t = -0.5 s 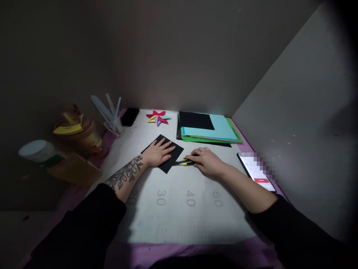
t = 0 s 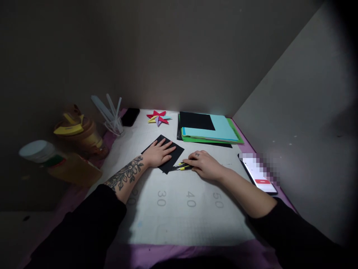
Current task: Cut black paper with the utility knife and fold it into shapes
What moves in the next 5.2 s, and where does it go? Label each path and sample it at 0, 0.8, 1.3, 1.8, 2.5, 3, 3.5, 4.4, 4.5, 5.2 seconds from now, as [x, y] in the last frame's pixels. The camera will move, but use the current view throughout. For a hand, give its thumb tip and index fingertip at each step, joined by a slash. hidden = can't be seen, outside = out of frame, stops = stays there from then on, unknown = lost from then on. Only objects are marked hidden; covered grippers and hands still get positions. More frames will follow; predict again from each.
yellow and black utility knife: [185, 167] [183, 168] [176, 181] [218, 141] [216, 148] stops
small black paper square: [164, 154] [164, 154] [164, 154] [164, 154] [162, 151] [163, 152] [161, 140] [163, 134] [163, 141] [153, 150]
narrow black paper strip: hidden hidden hidden hidden hidden hidden hidden [135, 135] [133, 132] [156, 139]
right hand: [193, 167]/[183, 162] [191, 170]/[181, 164] [190, 177]/[178, 174] [215, 145]/[217, 138] [184, 146]/[183, 140] [184, 148]/[182, 142] [185, 147]/[183, 142] [166, 167]/[162, 152] [169, 176]/[163, 160] [179, 124]/[184, 119]

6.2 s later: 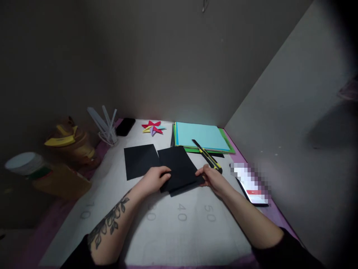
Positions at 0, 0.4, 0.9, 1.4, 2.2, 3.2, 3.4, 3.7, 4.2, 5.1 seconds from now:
small black paper square: [142, 161] [143, 159] [136, 156] stops
large black paper sheet: [180, 168] [184, 175] [182, 166] [184, 149] [184, 165] [185, 175] [178, 164] [178, 153] stops
left hand: [170, 175]/[172, 175] [158, 171]/[155, 155] [173, 173]/[174, 169] [162, 165]/[163, 167] [162, 165]/[166, 162] [163, 164]/[165, 163] [164, 166]/[162, 168] [164, 166]/[161, 168] [163, 167]/[161, 169] [161, 165]/[160, 163]
right hand: [199, 167]/[198, 175] [198, 178]/[202, 176] [196, 173]/[197, 170] [192, 167]/[196, 172] [192, 166]/[192, 168] [195, 165]/[191, 159] [193, 164]/[191, 160] [193, 165]/[191, 161] [193, 166]/[190, 162] [192, 166]/[192, 165]

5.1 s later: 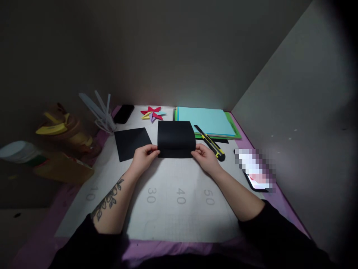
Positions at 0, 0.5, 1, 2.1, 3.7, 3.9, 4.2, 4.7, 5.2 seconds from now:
large black paper sheet: [176, 140] [177, 137] [177, 140] [177, 148] stops
left hand: [159, 151]/[158, 150] [159, 154]/[158, 153] [160, 155]/[158, 155] [162, 160]/[159, 156] [163, 157]/[160, 158] stops

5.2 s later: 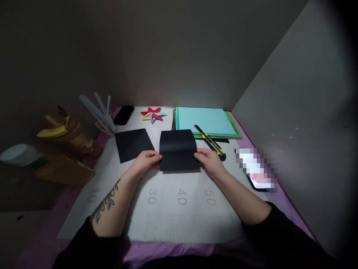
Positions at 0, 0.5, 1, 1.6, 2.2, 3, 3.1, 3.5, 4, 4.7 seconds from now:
large black paper sheet: [178, 150] [178, 152] [179, 149] [183, 149] [181, 177] [181, 183] [179, 185] [169, 181] [177, 186] [185, 170]
left hand: [164, 157]/[160, 160] [167, 156]/[166, 157] [168, 157]/[166, 158] [166, 156]/[165, 154] [168, 157]/[165, 155] [170, 161]/[174, 160] [170, 163]/[176, 163] [144, 162]/[144, 162] [170, 170]/[175, 170] [179, 153]/[177, 157]
right hand: [193, 153]/[192, 155] [192, 154]/[194, 157] [191, 156]/[191, 154] [196, 155]/[195, 153] [198, 156]/[193, 153] [180, 157]/[179, 161] [177, 159]/[176, 164] [204, 155]/[198, 159] [178, 166]/[175, 170] [193, 153]/[191, 158]

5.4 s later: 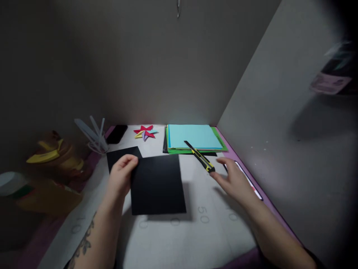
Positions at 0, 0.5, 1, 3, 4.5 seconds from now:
small black paper square: [123, 155] [123, 155] [123, 155] [123, 155] [124, 165]
large black paper sheet: [158, 185] [147, 175] [146, 175] [146, 188] [171, 181]
smartphone with lit screen: [247, 179] [241, 177] [235, 166] [113, 135] [113, 135]
left hand: [141, 160]/[137, 163] [133, 158]/[129, 160] [130, 158]/[128, 157] [125, 158]/[127, 164] [128, 167]/[124, 161]
right hand: [215, 173]/[218, 163] [242, 193]/[256, 183] [234, 177]/[248, 168] [130, 131]/[129, 135] [175, 162]/[174, 164]

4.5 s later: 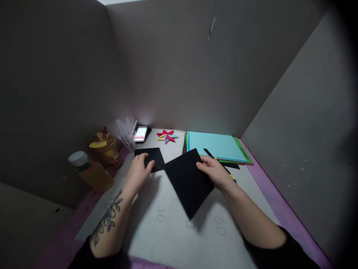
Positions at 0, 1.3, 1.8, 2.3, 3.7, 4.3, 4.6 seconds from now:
small black paper square: [149, 160] [154, 159] [154, 159] [154, 159] [168, 161] [170, 161] hidden
large black paper sheet: [190, 181] [181, 187] [181, 188] [181, 189] [190, 165] [185, 166] [183, 169]
left hand: [153, 162]/[149, 157] [152, 127]/[148, 125] unknown
right hand: [195, 164]/[194, 167] [190, 177]/[189, 176] [190, 177]/[188, 176] [189, 177]/[188, 176] [203, 160]/[203, 158] [199, 163]/[199, 162] [197, 163]/[196, 159]

